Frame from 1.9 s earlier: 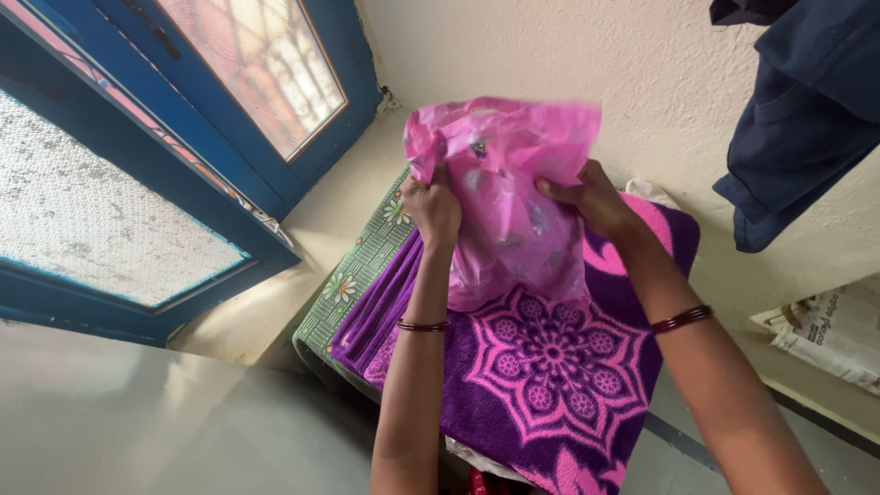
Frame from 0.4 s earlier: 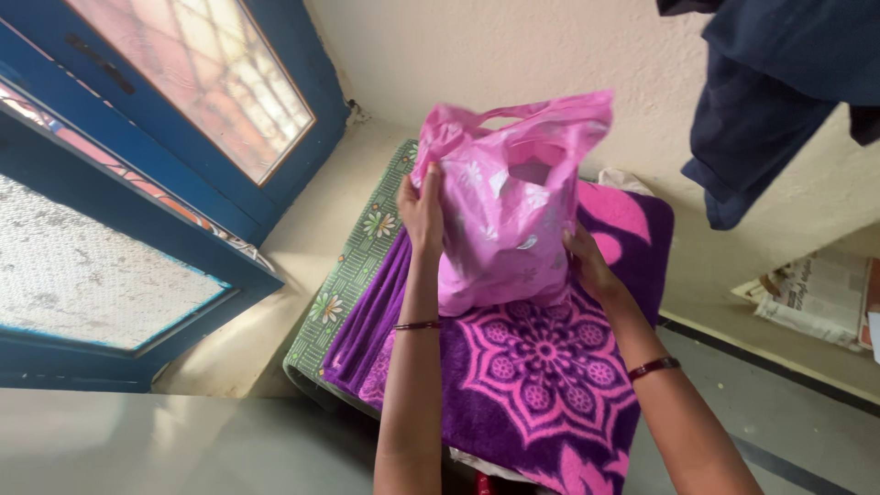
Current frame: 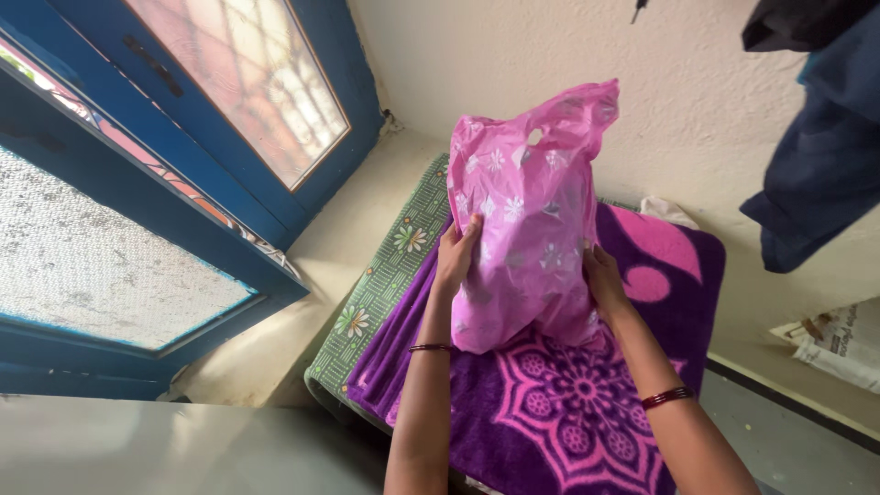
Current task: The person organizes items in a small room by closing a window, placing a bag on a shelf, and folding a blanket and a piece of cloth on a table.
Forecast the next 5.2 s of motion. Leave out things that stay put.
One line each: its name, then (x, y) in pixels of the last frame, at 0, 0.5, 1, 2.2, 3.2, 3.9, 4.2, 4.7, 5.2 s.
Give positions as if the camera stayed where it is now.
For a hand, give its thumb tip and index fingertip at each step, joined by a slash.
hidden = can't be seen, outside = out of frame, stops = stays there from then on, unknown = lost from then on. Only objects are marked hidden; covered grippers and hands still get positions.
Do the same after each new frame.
pink plastic bag: (525, 231) (472, 261) (473, 203) (390, 161) stops
left hand: (476, 218)/(479, 219) (408, 242)/(415, 257) (422, 296)/(403, 268) (412, 270)/(402, 249) (403, 272)/(387, 253) (548, 338)/(533, 310) (550, 354)/(536, 324) (505, 322)/(464, 298) (459, 312)/(397, 284)
right hand: (585, 245)/(569, 245) (529, 257)/(519, 271) (531, 207)/(522, 209) (409, 190)/(411, 186) (531, 288)/(539, 256) (550, 328)/(550, 297) (566, 359)/(567, 327) (566, 347)/(574, 315) (561, 328)/(570, 299)

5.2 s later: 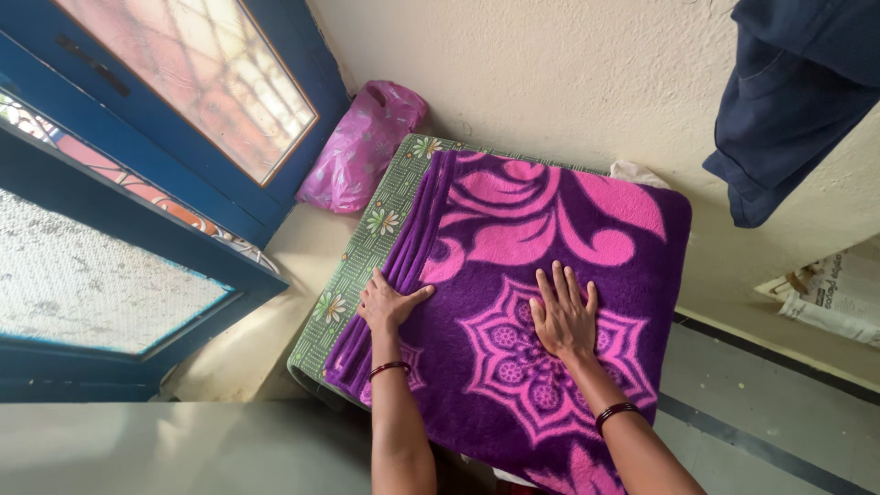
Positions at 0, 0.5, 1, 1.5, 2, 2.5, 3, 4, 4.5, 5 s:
purple and pink floral blanket: (512, 302) (519, 309) (524, 314) (516, 312) (533, 326) (650, 333) (644, 361) (544, 325) (536, 328) (550, 330)
left hand: (432, 292)/(370, 269) (423, 294)/(413, 288) (523, 326)/(516, 322) (500, 337)/(492, 309) (662, 405)/(625, 388) (652, 365)/(621, 326) (768, 476)/(736, 421) (645, 355)/(599, 320) (654, 370)/(642, 336) (611, 332)/(617, 298)
right hand: (534, 300)/(541, 270) (538, 300)/(544, 271) (542, 301)/(537, 304) (517, 311)/(525, 318) (614, 323)/(610, 300) outside outside (631, 374)/(629, 346) (654, 422)/(649, 372) (650, 424)/(630, 388)

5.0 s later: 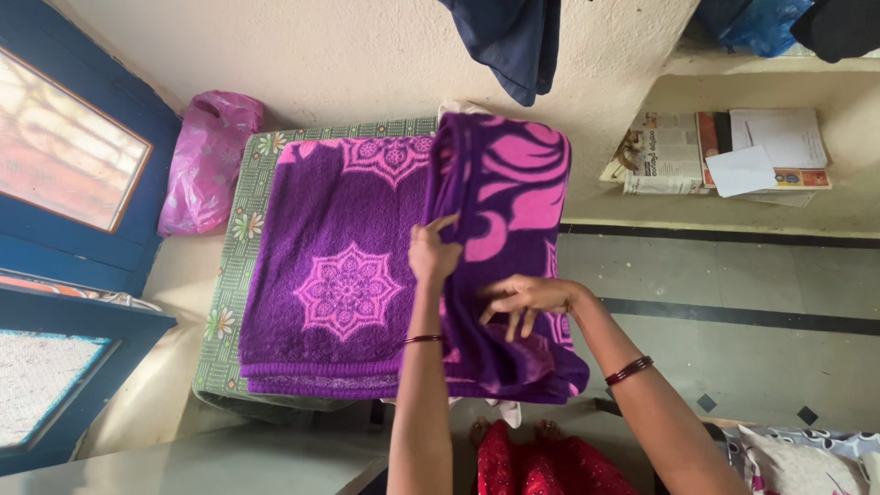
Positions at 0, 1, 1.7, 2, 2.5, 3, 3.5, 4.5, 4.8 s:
purple and pink floral blanket: (410, 264) (410, 264) (413, 262) (414, 265) (412, 259) (352, 251) (339, 252) stops
left hand: (455, 246)/(451, 216) (467, 261)/(450, 230) (484, 370)/(461, 283) (489, 360)/(457, 291) (438, 303)/(428, 281) (358, 326)/(368, 307) (339, 345)/(352, 325) (314, 282)/(281, 266) (312, 294)/(279, 282)
right hand: (494, 304)/(482, 285) (562, 347)/(549, 345) (578, 362)/(564, 359) (584, 355)/(579, 351) (535, 349)/(540, 287) (280, 352)/(300, 259) (277, 300)/(266, 297) (332, 279)/(316, 254) (315, 249)/(296, 224)

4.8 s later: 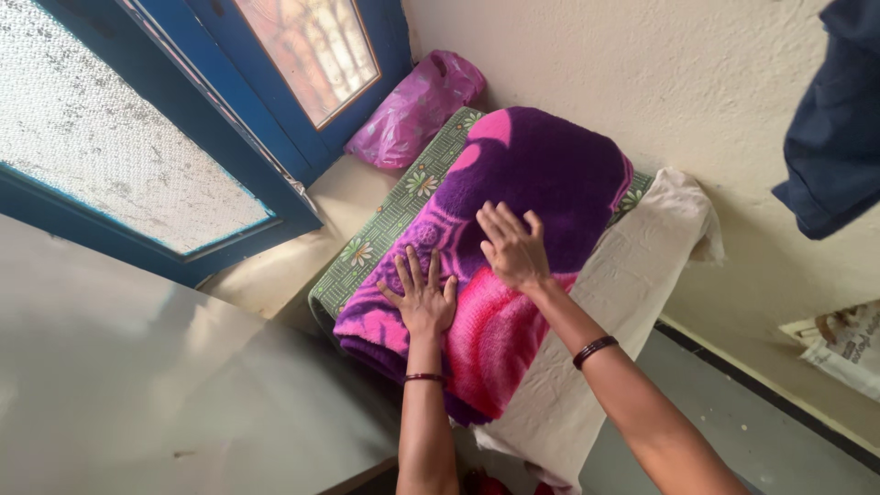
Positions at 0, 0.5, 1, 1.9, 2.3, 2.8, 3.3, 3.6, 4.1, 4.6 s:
left hand: (454, 278)/(433, 251) (450, 265)/(424, 237) (458, 159)/(452, 164) (481, 113)/(471, 126) (493, 183)/(483, 147) (465, 208)/(451, 177) (465, 207)/(450, 175) (466, 206)/(449, 175) (465, 223)/(439, 192) (437, 240)/(399, 224)
right hand: (483, 243)/(479, 212) (466, 223)/(475, 195) (475, 216)/(485, 192) (485, 208)/(496, 182) (485, 203)/(495, 180) (481, 202)/(490, 178) (468, 185)/(466, 158) (463, 175)/(463, 154) (465, 175)/(465, 151) (496, 202)/(491, 175)

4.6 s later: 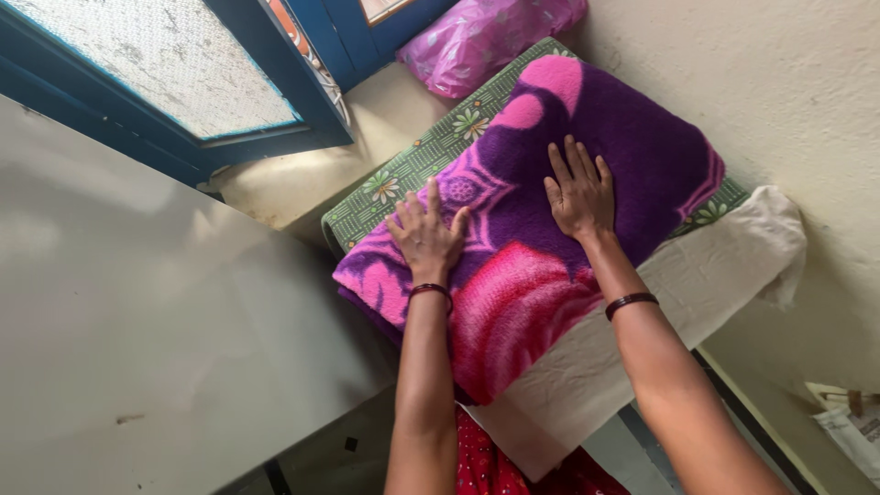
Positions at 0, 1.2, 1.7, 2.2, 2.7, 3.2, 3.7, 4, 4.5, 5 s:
purple and pink floral blanket: (529, 224) (524, 230) (529, 142) (513, 149) stops
cream cloth with frayed edge: (660, 313) (660, 313) (660, 313) (660, 313) (660, 313) (660, 313) (660, 313) (660, 313) (660, 313) (620, 341)
left hand: (468, 206)/(430, 176) (450, 207)/(452, 204) (454, 100)/(436, 89) (472, 141)/(444, 98) (484, 179)/(459, 149) (509, 218)/(476, 182) (536, 319)/(521, 260) (512, 469)/(564, 419) (510, 450)/(563, 421) (521, 476)/(566, 420)
right hand: (547, 179)/(553, 146) (585, 275)/(611, 258) (594, 198)/(601, 192) (557, 176)/(595, 154) (551, 184)/(581, 158) (568, 226)/(583, 192) (627, 354)/(671, 360) (618, 357)/(619, 372) (624, 358)/(623, 371) (624, 352)/(620, 367)

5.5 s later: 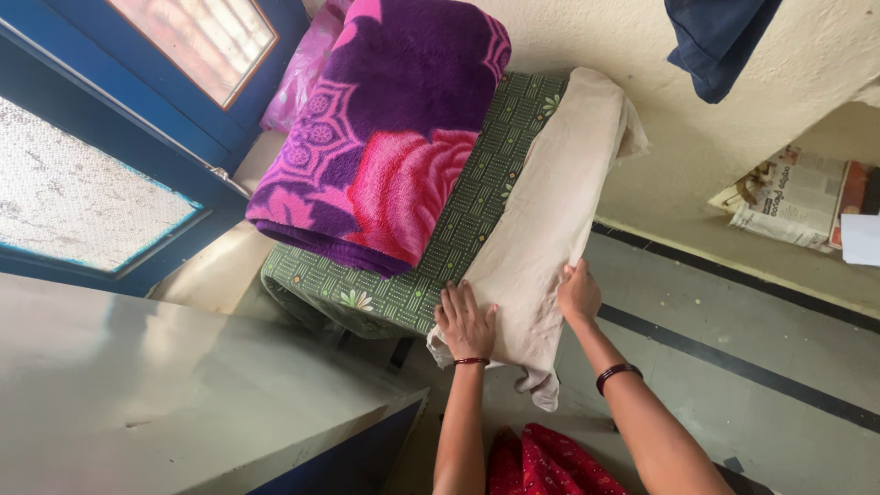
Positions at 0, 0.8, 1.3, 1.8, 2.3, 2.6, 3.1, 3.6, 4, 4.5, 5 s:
cream cloth with frayed edge: (545, 234) (570, 246) (576, 289) (567, 258) (541, 247) (529, 209) (464, 130) (497, 195) (487, 159) (456, 157) (458, 189)
left hand: (495, 307)/(464, 281) (532, 321)/(525, 305) (493, 325)/(489, 326) (418, 225)/(420, 227) (535, 98)/(526, 86) (446, 53)/(448, 52) outside (542, 106)/(539, 97) (391, 28)/(391, 16) (301, 24)/(297, 9) (480, 76)/(477, 47)
right hand: (566, 270)/(574, 269) (534, 297)/(522, 282) (612, 243)/(620, 247) (728, 128)/(722, 122) (553, 97)/(573, 82) (546, 103)/(586, 106) (624, 80)/(636, 97) (560, 92)/(553, 88) (567, 85)/(576, 107) (561, 60)/(560, 78) (479, 84)/(472, 69)

